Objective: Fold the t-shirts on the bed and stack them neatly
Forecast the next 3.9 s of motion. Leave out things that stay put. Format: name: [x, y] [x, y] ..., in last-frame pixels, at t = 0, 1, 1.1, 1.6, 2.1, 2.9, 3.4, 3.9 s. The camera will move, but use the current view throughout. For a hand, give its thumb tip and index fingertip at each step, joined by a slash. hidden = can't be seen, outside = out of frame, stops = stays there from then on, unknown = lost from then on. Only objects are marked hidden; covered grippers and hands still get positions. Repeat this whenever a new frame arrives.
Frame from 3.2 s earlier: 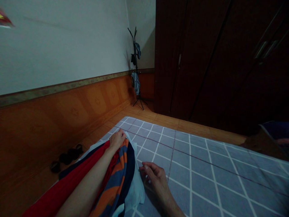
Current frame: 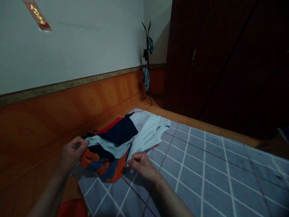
pale blue t-shirt with black logo: [142, 136] [136, 134] [135, 133] [137, 134] [137, 142] [138, 140] [195, 205] [176, 202]
left hand: [89, 141]/[84, 147] [108, 130]/[109, 127] [105, 130]/[105, 128] [129, 139]/[130, 133] [128, 141]/[131, 141] [137, 161]/[146, 151] [138, 210]/[149, 212] [143, 202]/[150, 203]
right hand: [129, 162]/[132, 168] [132, 163]/[136, 167] [132, 163]/[136, 167] [132, 163]/[135, 167] [112, 205]/[114, 206] [165, 139]/[166, 140] unknown

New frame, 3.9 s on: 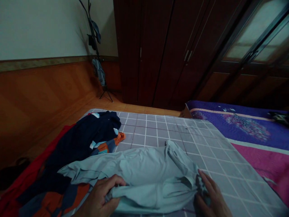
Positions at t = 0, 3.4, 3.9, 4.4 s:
pale blue t-shirt with black logo: [144, 175] [150, 162] [150, 161] [149, 160]
orange and gray striped shirt: [63, 200] [63, 200] [78, 178] [92, 142]
left hand: [116, 196]/[123, 192] [107, 155]/[118, 148] [97, 129]/[105, 125] [128, 130]/[132, 128]

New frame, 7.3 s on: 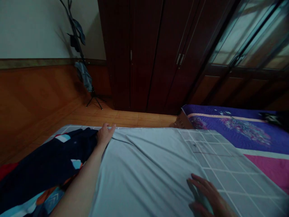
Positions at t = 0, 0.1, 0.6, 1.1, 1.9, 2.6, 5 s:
pale blue t-shirt with black logo: [147, 175] [144, 176] [148, 173] [147, 172] [149, 170] [148, 173] outside
left hand: [115, 125]/[111, 125] [115, 126]/[111, 126] [117, 129]/[116, 125] [116, 129]/[114, 124] [117, 127]/[114, 124] [110, 131]/[113, 128] outside
right hand: [195, 193]/[189, 175] [194, 183]/[189, 168] [177, 133]/[179, 135] unknown

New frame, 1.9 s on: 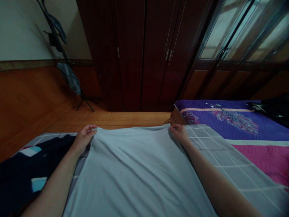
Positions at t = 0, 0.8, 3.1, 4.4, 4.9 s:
pale blue t-shirt with black logo: [138, 175] [137, 178] outside outside outside
left hand: [99, 131]/[96, 128] [93, 136]/[97, 132] unknown

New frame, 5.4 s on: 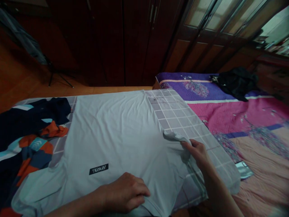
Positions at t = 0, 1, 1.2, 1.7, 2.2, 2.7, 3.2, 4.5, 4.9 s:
pale blue t-shirt with black logo: [117, 148] [113, 146] [113, 146] [112, 147] [111, 147] [111, 147] [113, 147] [118, 147] [119, 146]
left hand: [142, 201]/[149, 202] [140, 192]/[148, 195] [140, 191]/[148, 194] [140, 190]/[147, 196] [141, 190]/[147, 195] [141, 190]/[147, 195] [140, 189]/[147, 195] [49, 164]/[60, 154] [35, 205]/[19, 212]
right hand: [182, 141]/[185, 146] [173, 150]/[170, 144] [160, 167]/[153, 155] [169, 170]/[166, 160] [183, 166]/[190, 178] [176, 153]/[177, 153] [170, 142]/[169, 138] [153, 146]/[151, 130] [136, 151]/[132, 136]

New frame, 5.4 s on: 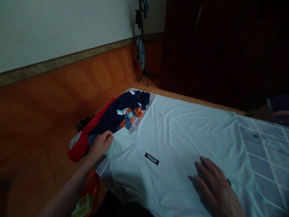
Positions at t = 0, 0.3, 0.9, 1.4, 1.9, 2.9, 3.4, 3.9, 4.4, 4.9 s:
pale blue t-shirt with black logo: [176, 156] [177, 156] [178, 155] [176, 156] [177, 156] [176, 157] [176, 161] [176, 161] [172, 166] [170, 164]
left hand: [112, 137]/[113, 138] [113, 135]/[112, 138] [130, 148]/[130, 150] [131, 148]/[130, 148] [126, 148]/[123, 152] [135, 133]/[139, 132] [129, 162]/[134, 148] [130, 169]/[131, 172] [132, 173]/[130, 173] [141, 169]/[149, 153]
right hand: [197, 180]/[195, 164] [196, 180]/[195, 165] [194, 179]/[194, 165] [195, 179]/[194, 164] [195, 179]/[194, 164] [194, 178]/[195, 164] [194, 178]/[195, 164] [221, 213]/[223, 192] outside outside

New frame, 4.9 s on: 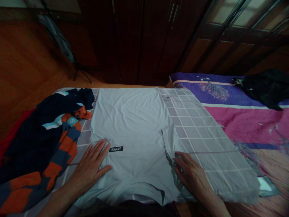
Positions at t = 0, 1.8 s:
pale blue t-shirt with black logo: [133, 142] [135, 150]
left hand: [110, 165]/[111, 145] [65, 201]/[71, 204]

